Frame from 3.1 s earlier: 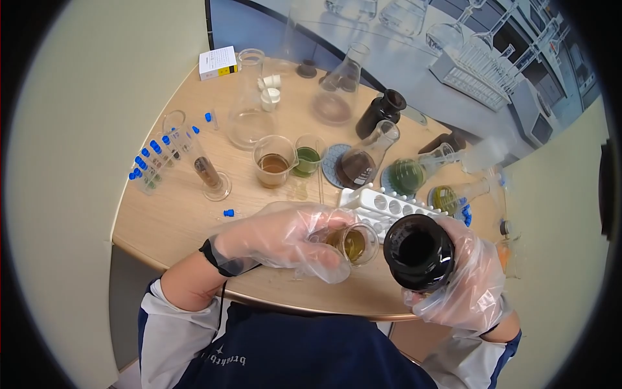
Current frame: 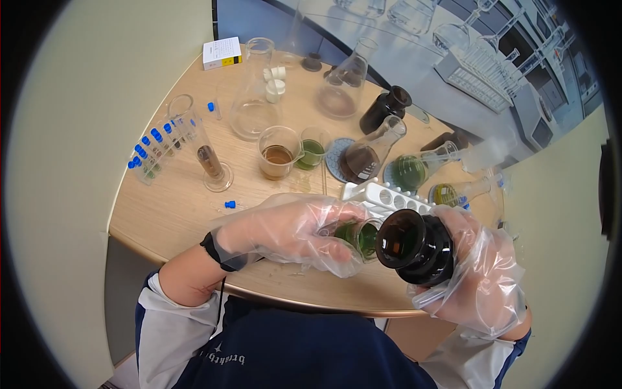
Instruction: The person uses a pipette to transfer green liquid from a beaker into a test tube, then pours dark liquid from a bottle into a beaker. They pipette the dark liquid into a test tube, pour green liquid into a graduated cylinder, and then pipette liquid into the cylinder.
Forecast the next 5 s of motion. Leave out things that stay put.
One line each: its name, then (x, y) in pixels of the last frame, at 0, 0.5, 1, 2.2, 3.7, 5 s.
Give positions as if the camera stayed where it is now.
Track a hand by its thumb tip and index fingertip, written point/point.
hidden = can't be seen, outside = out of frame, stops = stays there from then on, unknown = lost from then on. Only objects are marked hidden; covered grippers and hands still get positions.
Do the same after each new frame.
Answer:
small glass beaker: (360, 239) (359, 240) (360, 241) (325, 188) (327, 200) (330, 191)
dark brown glass bottle: hidden hidden (417, 249) (496, 105) (432, 119) (419, 134)
clear plastic pipette: hidden hidden hidden (518, 99) (450, 106) (431, 130)
left hand: (344, 267)/(369, 231) (340, 266)/(370, 230) (345, 267)/(368, 235) (321, 221)/(334, 183) (321, 232)/(339, 188) (324, 217)/(341, 179)

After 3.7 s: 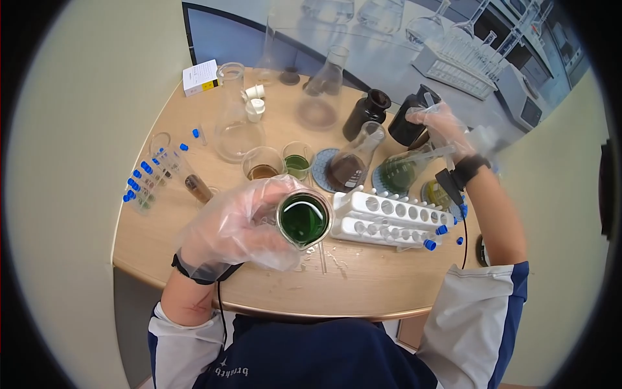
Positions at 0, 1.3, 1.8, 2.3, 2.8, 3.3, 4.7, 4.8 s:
small glass beaker: (303, 219) (307, 209) (305, 205) (305, 205) (296, 209) (295, 213) (303, 223) (304, 223)
dark brown glass bottle: (412, 118) (401, 134) stops
glass stirring rod: (323, 255) (323, 255) (323, 255) (323, 255) (323, 255) (333, 247) (412, 171) (408, 170)
clear plastic pipette: (430, 101) (413, 129) hidden hidden hidden (365, 247) hidden hidden
left hand: (299, 251)/(316, 204) (301, 236)/(318, 194) (305, 229)/(315, 193) (304, 229)/(313, 199) (297, 230)/(309, 204) (291, 215)/(306, 208) (301, 246)/(319, 219) (305, 248)/(321, 220)
right hand: (418, 117)/(422, 106) (401, 141)/(406, 117) (443, 117)/(448, 97) (512, 179)/(510, 159) (351, 281)/(339, 265) (332, 292)/(335, 285) (553, 165)/(579, 140) (524, 139)/(545, 101)

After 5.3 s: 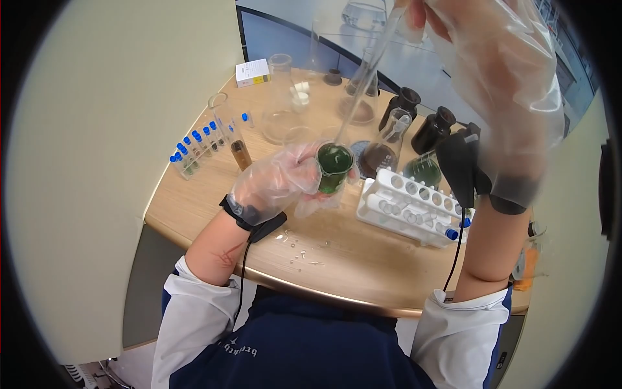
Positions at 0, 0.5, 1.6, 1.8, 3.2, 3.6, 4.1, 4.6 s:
small glass beaker: (333, 167) (333, 167) (330, 162) (326, 161) (323, 156) (330, 166) (334, 173) (339, 175)
glass stirring rod: (367, 78) (363, 76) (443, 44) (470, 118) (358, 225) (364, 239) stops
clear plastic pipette: hidden hidden hidden hidden hidden hidden (398, 116) (366, 134)
left hand: (333, 176)/(348, 172) (334, 183)/(344, 168) (331, 159)/(348, 165) (323, 159)/(342, 166) (304, 152)/(336, 153) (324, 167)/(345, 172) (322, 169)/(348, 173) (336, 177)/(348, 181)
right hand: (456, 56)/(447, 23) (445, 45)/(436, 16) unknown

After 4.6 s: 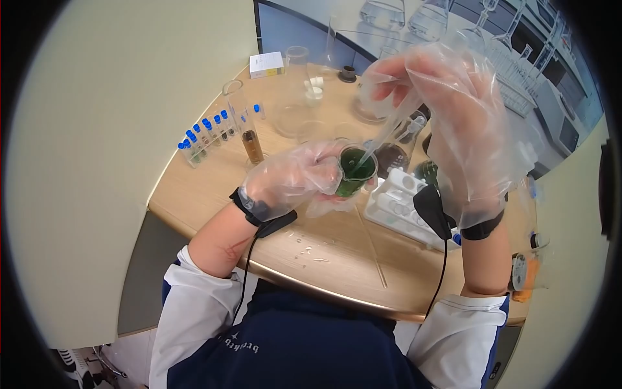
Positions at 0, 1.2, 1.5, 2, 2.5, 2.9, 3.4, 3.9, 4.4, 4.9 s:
clear plastic pipette: (391, 128) (398, 122) (452, 131) (483, 182) (456, 182) (449, 182) (449, 184) hidden hidden hidden
left hand: (353, 172)/(363, 177) (356, 180)/(365, 174) (339, 173)/(367, 169) (349, 166)/(361, 170) (343, 162)/(360, 170) (344, 163)/(358, 176) (342, 163)/(363, 169) (343, 167)/(367, 171) (335, 166)/(366, 164) (334, 167)/(367, 157)
right hand: (416, 75)/(381, 83) (432, 56)/(408, 56) (521, 93)/(512, 67) (533, 152)/(526, 140) (492, 146)/(483, 140) (491, 145)/(480, 139) (492, 144)/(481, 136) (483, 186)/(483, 177) (425, 201)/(435, 198) (427, 197)/(432, 197)

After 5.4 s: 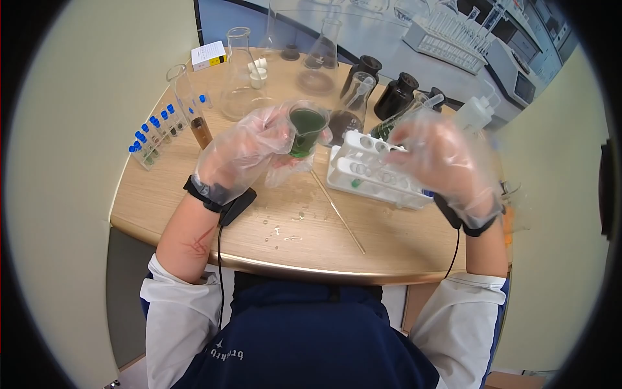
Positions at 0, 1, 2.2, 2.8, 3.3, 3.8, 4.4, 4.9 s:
clear plastic pipette: (424, 105) (422, 105) (414, 111) (416, 112) (424, 100) (482, 164) (449, 162) (443, 159)
left hand: (287, 125)/(319, 118) (294, 125)/(319, 126) (298, 123)/(318, 133) (291, 125)/(321, 123) stops
right hand: (397, 147)/(406, 137) (451, 69)/(443, 69) (434, 100)/(433, 96) (432, 102)/(432, 96) (453, 83)/(453, 76) (526, 156)/(525, 149) (486, 147)/(487, 144) (479, 139)/(482, 144)

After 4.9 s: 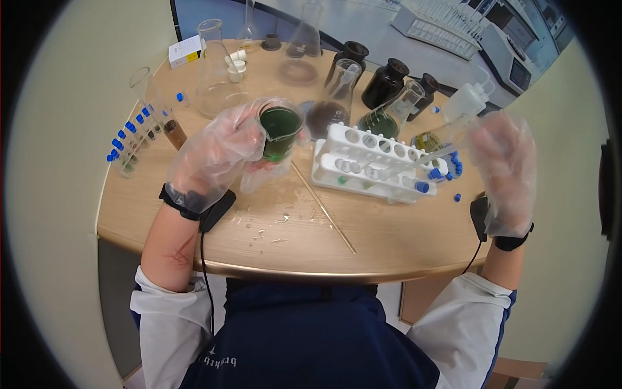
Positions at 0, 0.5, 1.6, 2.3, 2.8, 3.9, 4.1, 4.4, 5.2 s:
clear plastic pipette: (437, 154) (445, 133) (418, 89) (402, 100) (420, 91) (442, 177) (426, 172) (422, 163) hidden
right hand: (479, 134)/(483, 138) (472, 102)/(474, 103) (443, 64)/(444, 62) (416, 80)/(426, 84) (443, 72)/(448, 79) (473, 170)/(478, 168) (454, 165)/(461, 161) (461, 156)/(463, 151) (436, 187)/(450, 187)

